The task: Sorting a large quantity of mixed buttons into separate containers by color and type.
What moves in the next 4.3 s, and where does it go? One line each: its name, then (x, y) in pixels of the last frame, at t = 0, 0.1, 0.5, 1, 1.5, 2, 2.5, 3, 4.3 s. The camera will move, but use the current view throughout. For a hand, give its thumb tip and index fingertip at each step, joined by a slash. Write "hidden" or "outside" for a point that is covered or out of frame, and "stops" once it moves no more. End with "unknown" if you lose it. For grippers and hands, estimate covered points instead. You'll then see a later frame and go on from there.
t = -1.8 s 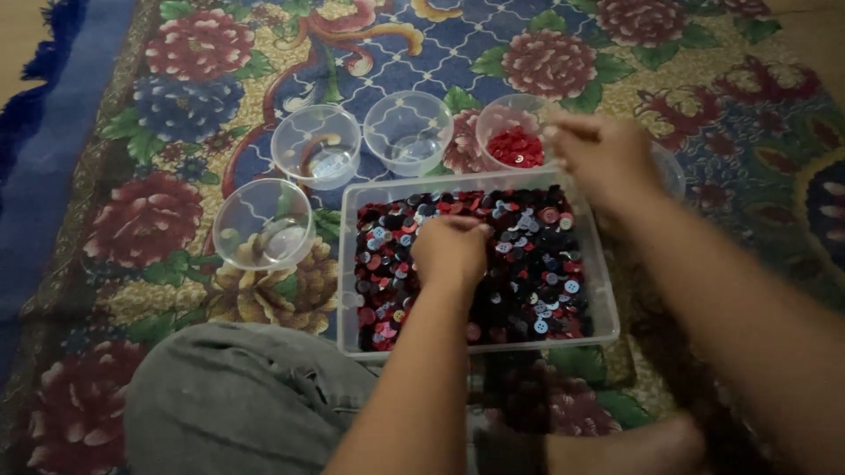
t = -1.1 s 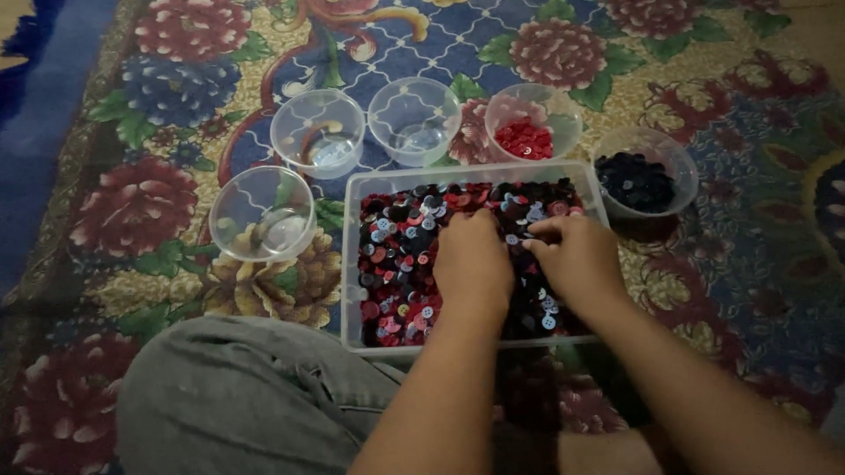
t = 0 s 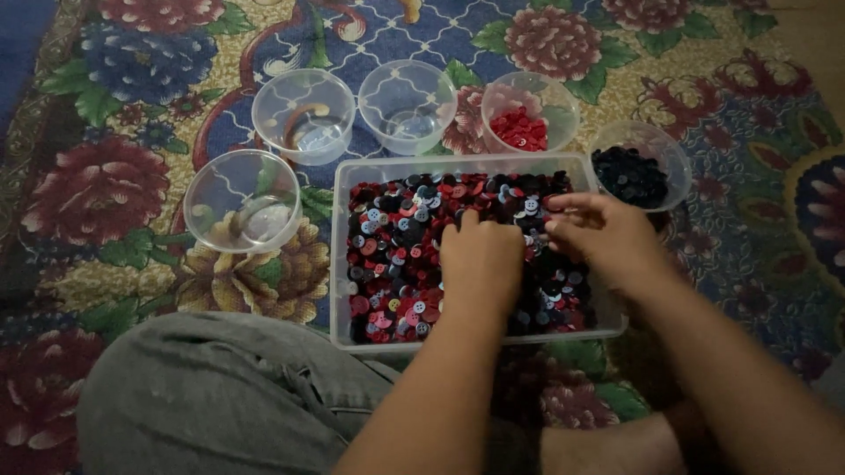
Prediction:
red button: (548, 207) (543, 216) (534, 163) (537, 131) hidden hidden hidden hidden hidden
left hand: (499, 246)/(502, 251) (497, 248)/(502, 252) (502, 248)/(510, 244) (494, 254)/(491, 248) (493, 228)/(488, 231) (497, 195)/(483, 183) (455, 240)/(465, 238) (457, 253)/(460, 257) (405, 225)/(404, 225)
right hand: (548, 231)/(551, 205) (544, 232)/(544, 214) (537, 180)/(533, 165) (548, 140)/(541, 135) (580, 120)/(569, 98) (520, 256)/(519, 241) (535, 225)/(535, 226) (549, 128)/(549, 127) (441, 283)/(429, 263)

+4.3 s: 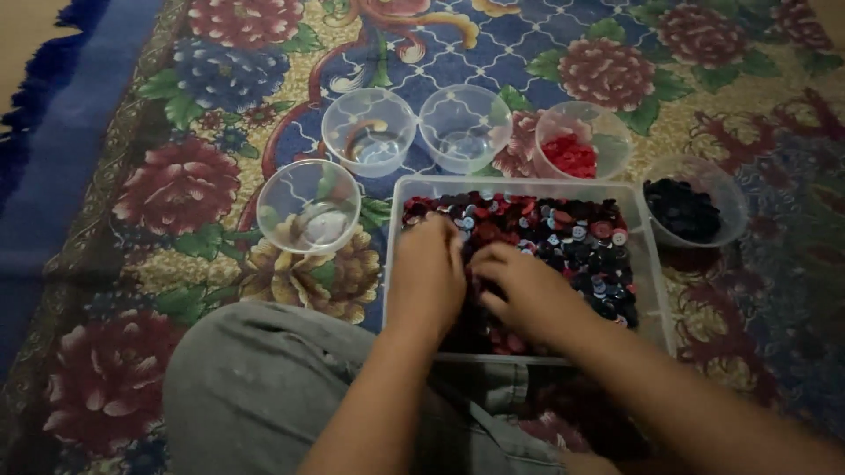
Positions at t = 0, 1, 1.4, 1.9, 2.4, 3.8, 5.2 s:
left hand: (455, 241)/(453, 241) (464, 271)/(458, 273) (467, 270)/(459, 273) (464, 272)/(457, 272) (466, 271)/(456, 269) (544, 263)/(539, 259) (541, 316)/(557, 308)
right hand: (483, 299)/(472, 279) (564, 272)/(551, 259) (529, 291)/(532, 278) (553, 277)/(549, 268) (564, 287)/(555, 274) (572, 259)/(568, 247) (579, 333)/(574, 314)

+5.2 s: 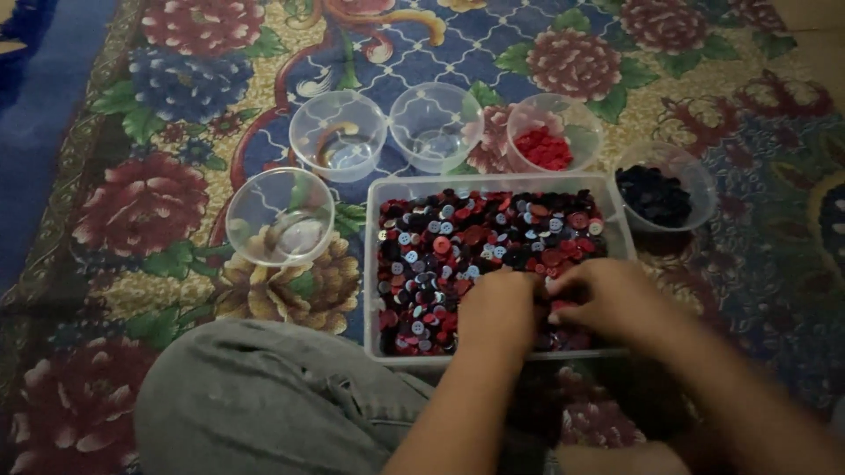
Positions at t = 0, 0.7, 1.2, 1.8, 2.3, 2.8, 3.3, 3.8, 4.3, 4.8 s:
left hand: (524, 306)/(540, 297) (526, 294)/(528, 288) (536, 259)/(539, 256) (557, 147)/(546, 144) (472, 294)/(467, 265) (489, 331)/(445, 276) (515, 266)/(471, 261) (463, 245)/(453, 231) (487, 252)/(473, 229) (507, 249)/(502, 230)
right hand: (562, 321)/(557, 302) (572, 268)/(568, 254) (587, 243)/(572, 241) (604, 205)/(594, 193) (490, 305)/(481, 278) (545, 334)/(557, 306) (506, 266)/(514, 283) (592, 226)/(578, 215) (525, 248)/(530, 230) (534, 236)/(532, 225)

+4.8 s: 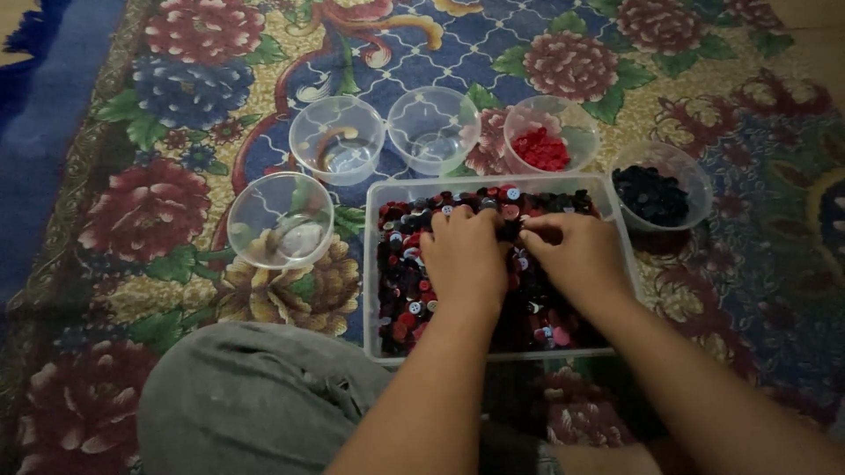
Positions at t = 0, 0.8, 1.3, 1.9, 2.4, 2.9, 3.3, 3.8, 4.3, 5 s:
red button: hidden hidden hidden hidden hidden hidden hidden hidden (516, 263) (551, 164)
left hand: (502, 251)/(497, 232) (504, 236)/(505, 230) (485, 247)/(483, 240) (508, 215)/(504, 220) (418, 318)/(424, 301) (469, 346)/(426, 295) (498, 288)/(470, 252) (429, 269)/(425, 250) (450, 263)/(458, 248) (463, 250)/(455, 249)
right hand: (529, 238)/(527, 227) (557, 240)/(563, 217) (570, 146)/(584, 119) (520, 248)/(524, 216) (540, 307)/(531, 298) (519, 344)/(539, 293) (503, 295)/(506, 257) (568, 266)/(561, 246) (525, 273)/(521, 266) (561, 170)/(559, 163)

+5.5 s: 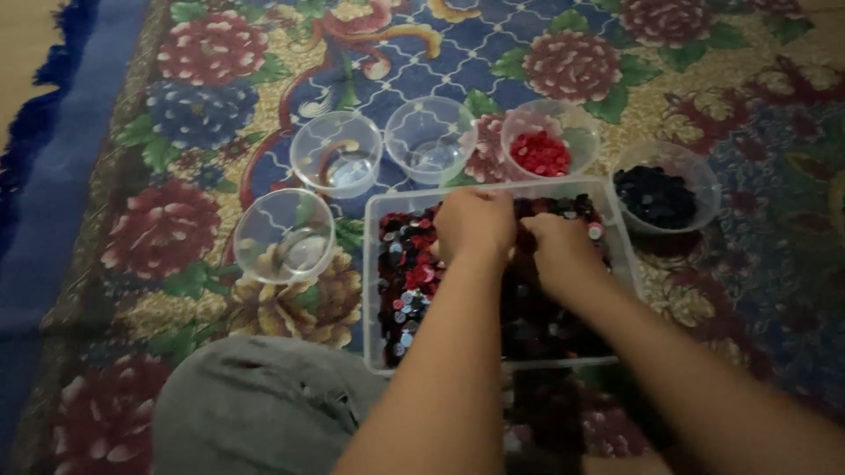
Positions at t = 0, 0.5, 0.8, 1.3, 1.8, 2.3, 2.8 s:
left hand: (492, 200)/(505, 209) (513, 178)/(506, 178) (487, 227)/(484, 217) (482, 323)/(480, 259) (445, 323)/(423, 286) (522, 288)/(492, 256) (462, 274)/(456, 251)
right hand: (531, 252)/(513, 248) (551, 190)/(554, 191) (562, 151)/(564, 142) (479, 306)/(472, 264) (557, 310)/(563, 285) (518, 290)/(523, 277) (575, 280)/(563, 257)

